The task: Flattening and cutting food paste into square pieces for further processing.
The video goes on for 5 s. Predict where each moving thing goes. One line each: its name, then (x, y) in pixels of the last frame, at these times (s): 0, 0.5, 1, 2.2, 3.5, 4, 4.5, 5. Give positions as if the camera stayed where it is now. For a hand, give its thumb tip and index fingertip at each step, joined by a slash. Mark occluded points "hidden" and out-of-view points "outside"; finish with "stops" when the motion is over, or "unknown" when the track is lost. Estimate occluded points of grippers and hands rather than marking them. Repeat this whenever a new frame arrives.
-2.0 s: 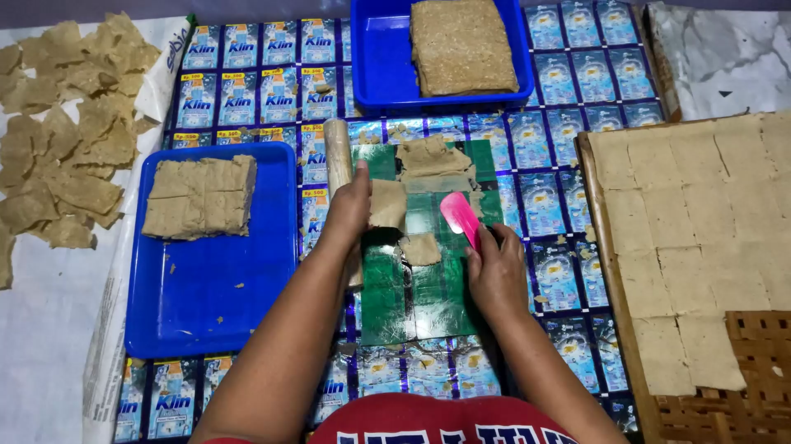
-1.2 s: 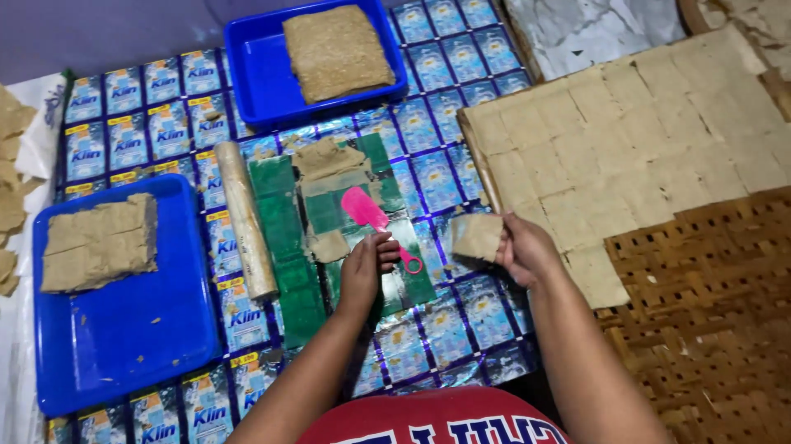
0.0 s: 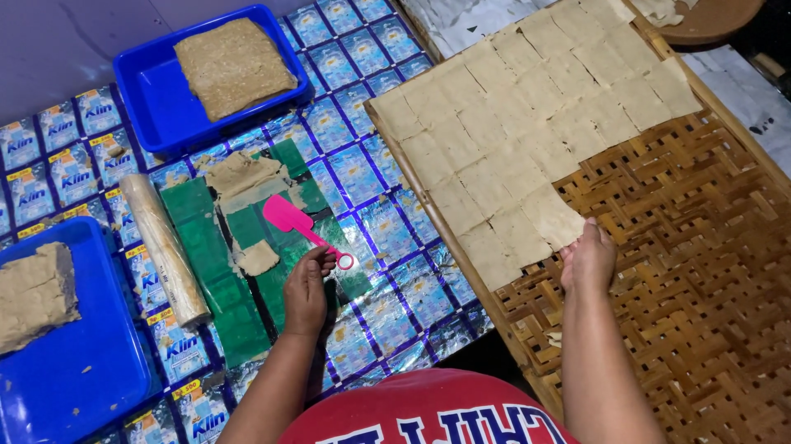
pink plastic spatula: (304, 228) (304, 228) (309, 253) (316, 182) (347, 159) stops
wooden rolling pin: (164, 250) (164, 250) (164, 250) (164, 250) (164, 250) (164, 250) (164, 250) (128, 248)
thin square piece of paste: (555, 217) (560, 261) (560, 261) hidden hidden hidden hidden hidden
ragged sheet of tan paste: (246, 179) (246, 179) (246, 179) (212, 178) (240, 189) (245, 198) (244, 186) (242, 193)
small scrap of tan paste: (257, 258) (257, 258) (257, 258) (208, 197) hidden hidden hidden hidden
left hand: (313, 259)/(325, 249) (313, 270)/(328, 257) (277, 329)/(259, 305) (227, 222)/(211, 201) (239, 202)/(247, 180) (250, 213)/(245, 180) (255, 205)/(251, 185) (178, 256)/(125, 222)
right hand: (592, 222)/(584, 218) (500, 222)/(498, 215) (338, 273)/(327, 253) (328, 183)/(332, 183) (269, 187)/(251, 177) (271, 209)/(264, 189) (268, 197)/(249, 186) (283, 194)/(266, 185)

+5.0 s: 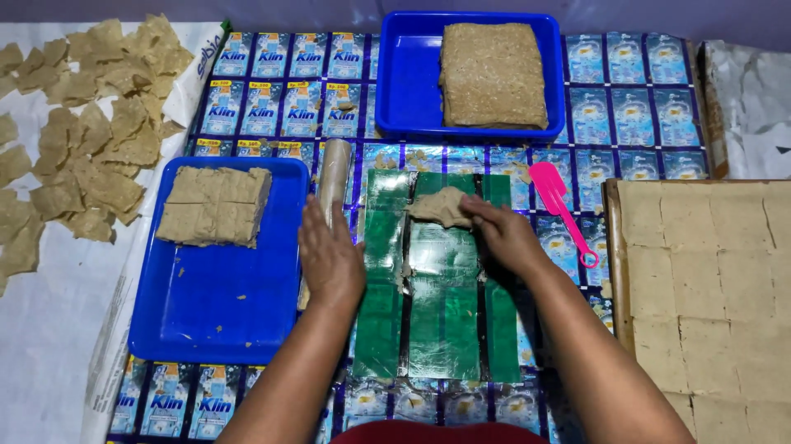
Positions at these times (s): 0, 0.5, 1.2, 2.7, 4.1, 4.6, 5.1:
wooden rolling pin: (324, 222) (337, 243) (444, 218) (443, 222) (448, 231) (446, 250) (446, 248)
left hand: (359, 244)/(332, 198) (341, 297)/(314, 265) (418, 187)/(403, 188) (411, 176)/(397, 150) (423, 198)/(402, 162) (412, 231)/(400, 194) (411, 235)/(399, 198)
right hand: (476, 220)/(462, 203) (508, 222)/(498, 199) (481, 190)/(496, 206) (487, 192)/(495, 207) (484, 206)/(495, 180) (479, 238)/(499, 200) (476, 241)/(502, 200)

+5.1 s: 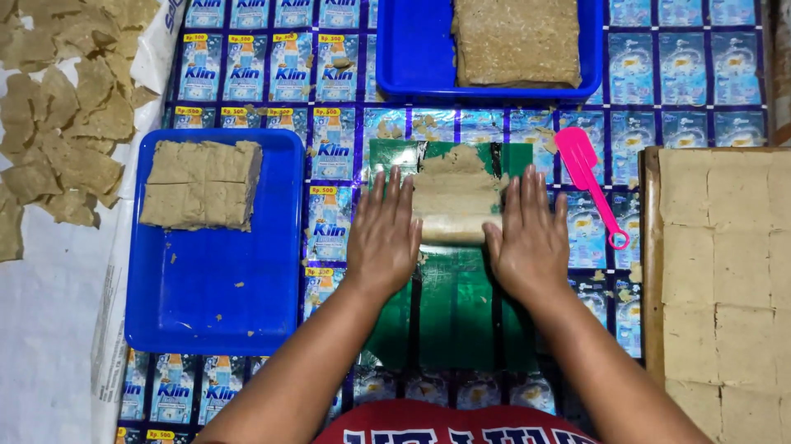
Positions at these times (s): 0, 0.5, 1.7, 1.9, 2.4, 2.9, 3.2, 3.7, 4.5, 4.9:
wooden rolling pin: (455, 228) (453, 231) (454, 271) (453, 277) (453, 201) (456, 199) (452, 230) (453, 198) (450, 213) (452, 202)
ragged sheet of tan paste: (455, 187) (454, 188) (433, 205) (434, 212) (452, 229) (453, 223) (447, 205) (451, 219) (446, 205) (449, 207)
left hand: (418, 218)/(404, 177) (424, 232)/(411, 192) (424, 282)/(428, 245) (419, 289)/(420, 254) (428, 221)/(426, 180) (430, 193)/(424, 177) (416, 221)/(412, 209) (411, 159)/(395, 119) (408, 189)/(394, 151) (413, 172)/(401, 138)
right hand: (488, 223)/(518, 178) (481, 226)/(509, 180) (447, 199)/(444, 170) (452, 232)/(445, 198) (479, 177)/(486, 171) (484, 169)/(490, 140) (475, 227)/(498, 186) (477, 163)/(495, 124) (469, 188)/(494, 147) (474, 170)/(490, 130)

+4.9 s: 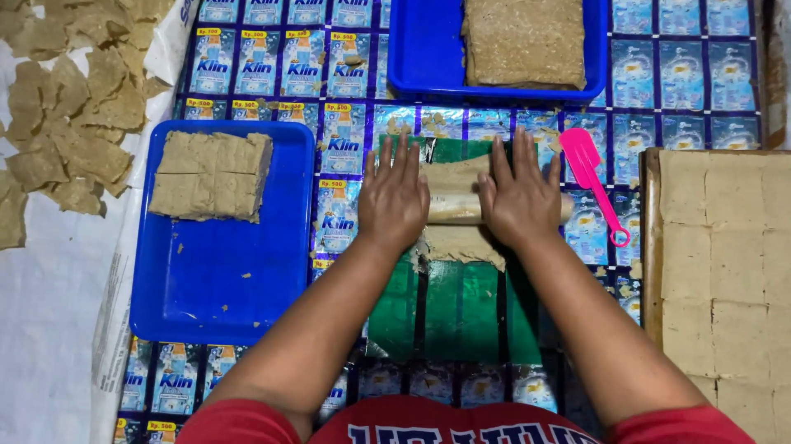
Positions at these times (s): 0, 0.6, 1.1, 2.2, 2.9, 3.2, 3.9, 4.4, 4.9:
wooden rolling pin: (461, 207) (459, 220) (455, 243) (449, 202) (446, 186) (442, 213) (448, 232) (443, 230) (448, 249)
ragged sheet of tan paste: (457, 212) (460, 203) (459, 202) (446, 208) (447, 207) (439, 207) (448, 207) (443, 209) (449, 215)
left hand: (422, 176)/(412, 142) (430, 190)/(421, 153) (421, 195)/(416, 160) (401, 157)/(384, 117) (397, 141)/(382, 104) (394, 189)/(383, 147) (409, 228)/(394, 191) (405, 219)/(391, 183) (406, 260)/(390, 219)
right hand: (484, 176)/(500, 136) (472, 251)/(486, 201) (466, 247)/(509, 209) (483, 157)/(506, 114) (476, 142)/(493, 100) (470, 189)/(497, 146) (474, 227)/(506, 182) (467, 222)/(500, 179) (466, 269)/(499, 221)

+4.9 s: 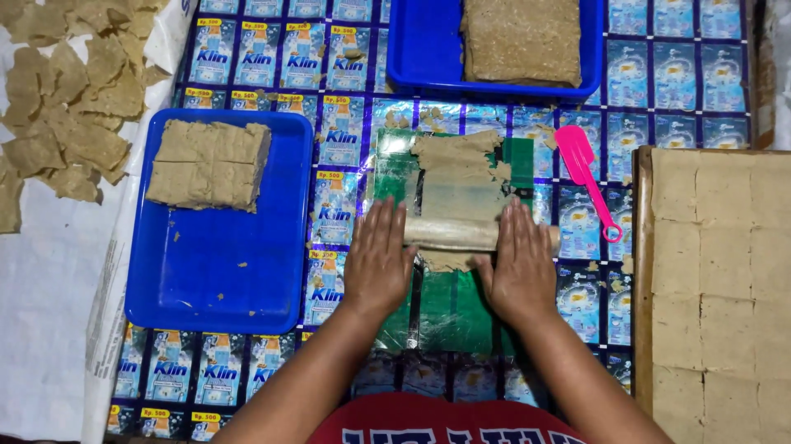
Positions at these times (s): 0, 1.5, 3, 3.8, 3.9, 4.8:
pink plastic spatula: (590, 180) (590, 180) (597, 190) (508, 259) (509, 258) (504, 262)
wooden rolling pin: (456, 234) (453, 218) (382, 182) stops
left hand: (413, 245)/(399, 203) (419, 212)/(401, 173) (390, 240)/(358, 207) (397, 260)/(393, 226) stops
right hand: (474, 255)/(509, 207) (469, 219)/(506, 174) (574, 221)/(600, 211) (500, 275)/(514, 271) (500, 273)/(516, 267) (498, 274)/(509, 277)

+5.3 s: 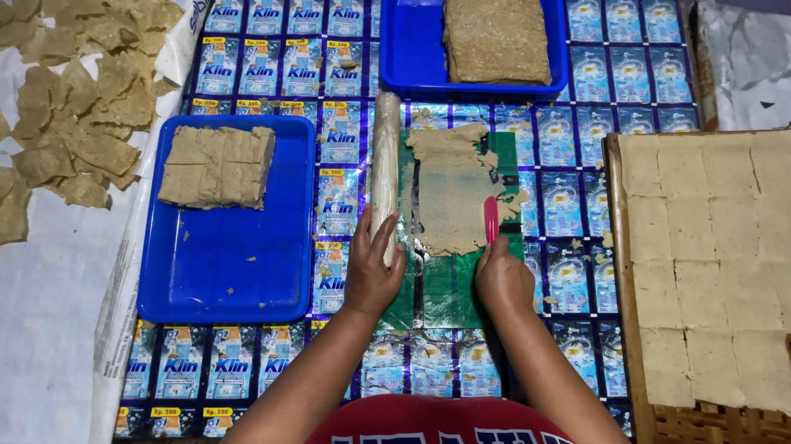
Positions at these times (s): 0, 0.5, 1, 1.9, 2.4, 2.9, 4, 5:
pink plastic spatula: (492, 234) (492, 205) (461, 256) (426, 216) (519, 192) (554, 184) (479, 183) (512, 225)
right hand: (486, 247)/(497, 249) (489, 216)/(501, 219) (460, 267)/(472, 269) (424, 233)/(437, 229) (515, 205)/(519, 192) (545, 187)/(545, 184) (470, 189)/(474, 184) (508, 232)/(505, 226)

